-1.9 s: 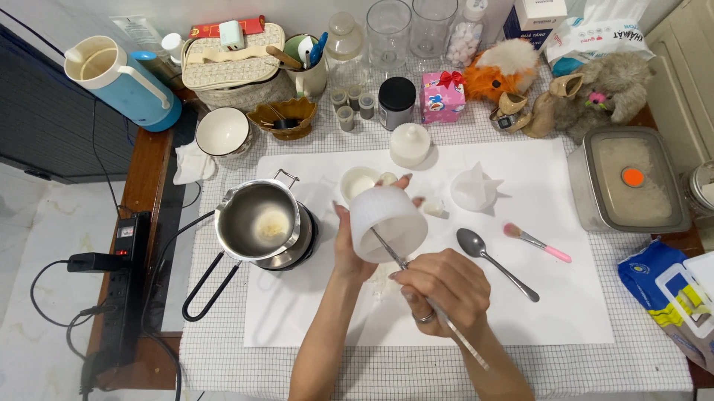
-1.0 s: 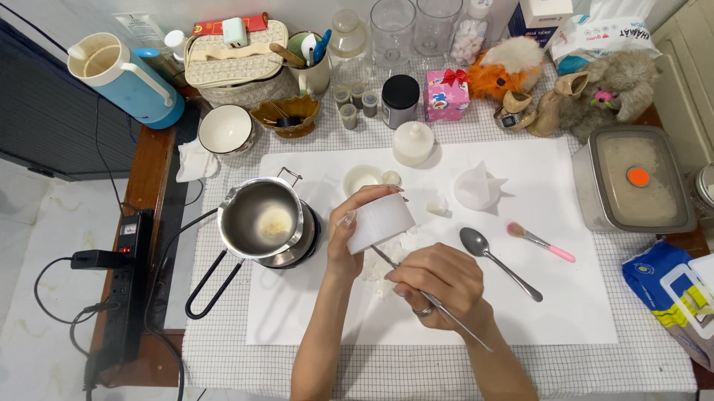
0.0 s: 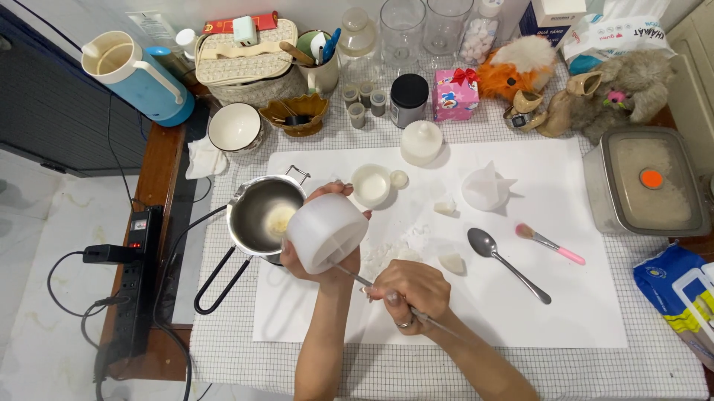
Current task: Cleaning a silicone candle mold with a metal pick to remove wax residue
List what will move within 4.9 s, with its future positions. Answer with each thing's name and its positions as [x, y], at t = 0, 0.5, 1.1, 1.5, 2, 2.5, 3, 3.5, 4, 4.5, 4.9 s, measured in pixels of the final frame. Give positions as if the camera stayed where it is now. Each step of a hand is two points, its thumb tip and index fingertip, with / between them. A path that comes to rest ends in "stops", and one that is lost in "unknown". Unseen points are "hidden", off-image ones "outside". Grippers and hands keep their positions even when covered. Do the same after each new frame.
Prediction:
round translucent silicone mold: [327, 232] [345, 258] [389, 284] [388, 270] [391, 250] [391, 237] [391, 229] [387, 234] [397, 232] [386, 232] [394, 234]
long metal pick: [402, 304] [504, 252] [528, 263] [563, 287] [558, 303] [483, 308] [459, 317] [468, 306] [473, 292] [463, 302] [451, 305]
left hand: [290, 242]/[325, 192] [295, 237]/[367, 175] [354, 271]/[432, 215] [358, 249]/[417, 192] [354, 228]/[420, 193] [351, 221]/[410, 196] [354, 216]/[403, 193] [347, 230]/[395, 199] [365, 220]/[409, 201] [348, 219]/[408, 201] [356, 213]/[417, 202]
right hand: [393, 289]/[376, 295] [517, 241]/[486, 252] [529, 243]/[495, 257] [576, 273]/[542, 271] [568, 292]/[530, 289] [466, 290]/[457, 282] [451, 307]/[434, 297] [457, 281]/[429, 288] [453, 257]/[430, 265] [445, 279]/[423, 280] [431, 278]/[419, 279]

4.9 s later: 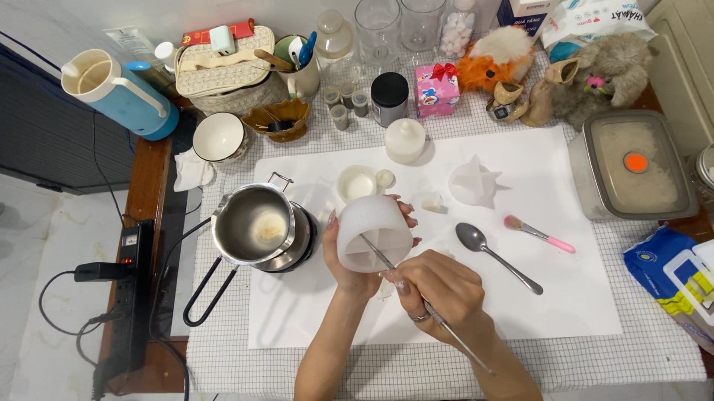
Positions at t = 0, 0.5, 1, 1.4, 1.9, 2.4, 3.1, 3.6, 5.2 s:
round translucent silicone mold: [374, 234] [380, 237] [375, 238] [363, 235] [372, 222] [362, 289] [379, 314] [402, 255] [383, 262]
long metal pick: [426, 303] [438, 294] [437, 292] [460, 299] [534, 292] [500, 264] [562, 295] [449, 310] [448, 360]
left hand: [333, 216]/[395, 201] [342, 214]/[401, 192] [338, 219]/[399, 201] [327, 224]/[383, 195] [398, 235]/[367, 178] [369, 326]/[385, 227] [373, 341]/[415, 290] [402, 286]/[406, 222] [409, 275]/[365, 238]
right hand: [404, 277]/[395, 278] [415, 268]/[400, 274] [425, 274]/[405, 277] [445, 286]/[421, 297] [525, 268]/[507, 273] [479, 241]/[469, 249] [550, 273]/[533, 283] [431, 328]/[424, 314] [433, 361]/[454, 371]

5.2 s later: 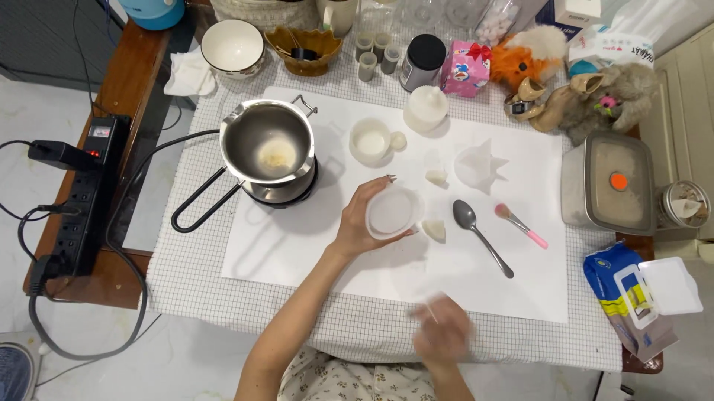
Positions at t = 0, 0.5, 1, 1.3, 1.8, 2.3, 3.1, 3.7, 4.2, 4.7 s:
round translucent silicone mold: [394, 213] [389, 213] [385, 209] [382, 210] [426, 208] [442, 197] [439, 197] [433, 199] [432, 208] [427, 216]
long metal pick: [433, 315] [407, 307] [408, 275] [409, 257] [546, 249] [541, 195] [518, 228] [532, 229] [520, 212] [507, 213]
left hand: [413, 232]/[385, 184] [411, 232]/[383, 186] [407, 228]/[379, 183] [405, 232]/[377, 182] [442, 256]/[423, 172] [463, 246]/[438, 154] [459, 241]/[443, 157] [451, 243]/[442, 161] [443, 249]/[451, 172] [433, 253]/[449, 182]
right hand: [417, 315]/[438, 325] [411, 307]/[399, 303] [416, 323]/[416, 323] [409, 279]/[413, 258] [503, 311]/[551, 257] [568, 226]/[534, 205] [534, 230]/[501, 229] [516, 216]/[498, 214] [505, 188]/[483, 211] [498, 182]/[472, 219]

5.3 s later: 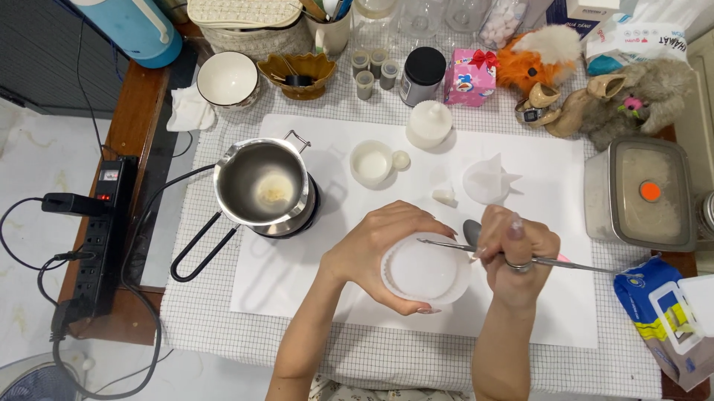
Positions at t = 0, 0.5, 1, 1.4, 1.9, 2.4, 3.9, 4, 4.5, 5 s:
round translucent silicone mold: [426, 270] [425, 272] [429, 276] [421, 261] [417, 257] [426, 252] [430, 223] [428, 228] [419, 234] [420, 242]
long metal pick: [518, 256] [519, 258] [525, 264] [547, 291] [546, 302] [547, 294] [467, 231] [461, 236] [464, 237] [470, 245]
left hand: [434, 312]/[452, 237] [430, 315]/[452, 241] [435, 317]/[457, 246] [432, 306]/[443, 231] [435, 301]/[436, 223] [439, 256]/[431, 217] [403, 189]/[447, 195] [402, 188]/[452, 190] [391, 197]/[447, 201] [378, 200]/[437, 215]
right hand: [512, 221]/[483, 260] [503, 224]/[477, 264] [502, 231]/[480, 273] [504, 257]/[489, 298] [501, 267]/[481, 303] [543, 267]/[499, 297] [406, 263]/[448, 186] [403, 263]/[439, 195] [390, 280]/[448, 191] [391, 292]/[443, 202]

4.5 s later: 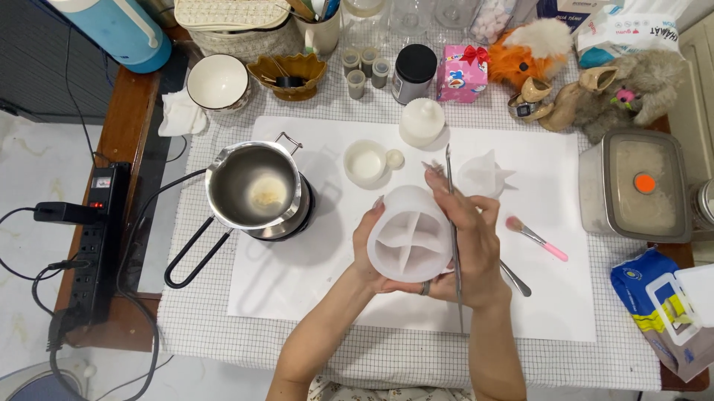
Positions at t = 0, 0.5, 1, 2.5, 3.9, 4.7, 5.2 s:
round translucent silicone mold: [411, 236] [411, 245] [416, 264] [430, 260] [424, 238] [420, 235] [450, 188]
long metal pick: [454, 239] [460, 247] [464, 268] [472, 246] [475, 242] [471, 243] [485, 223]
left hand: [382, 199]/[439, 201] [369, 202]/[429, 216] [352, 209]/[419, 245] [363, 290]/[437, 227] [431, 303]/[425, 187] [433, 284]/[407, 209] [459, 268]/[407, 161]
right hand: [381, 284]/[436, 193] [381, 296]/[431, 204] [408, 300]/[425, 230] [434, 218]/[438, 209] [427, 229]/[434, 205] [421, 246]/[430, 213] [416, 248]/[486, 169]

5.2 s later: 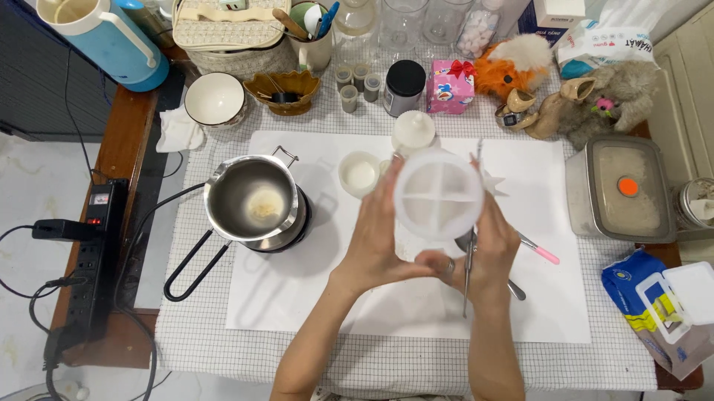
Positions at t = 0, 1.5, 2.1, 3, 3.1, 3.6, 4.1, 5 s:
round translucent silicone mold: [438, 196] [422, 268] [427, 197] [411, 261] [410, 264] [423, 248] [408, 242] [421, 255]
long metal pick: [472, 228] [481, 266] [469, 240] [466, 252] [473, 264] [485, 253] [481, 243] [467, 249]
left hand: [451, 273]/[397, 172] [420, 307]/[408, 241] [444, 322]/[368, 175] [414, 319]/[404, 211] [415, 301]/[411, 229] [412, 320]/[383, 193] [422, 299]/[392, 179] [423, 333]/[410, 187]
right hand: [408, 254]/[472, 177] [420, 296]/[441, 238] [427, 273]/[479, 184] [405, 304]/[426, 224] [410, 297]/[422, 243] [418, 283]/[449, 207] [421, 292]/[447, 185] [443, 288]/[426, 199]

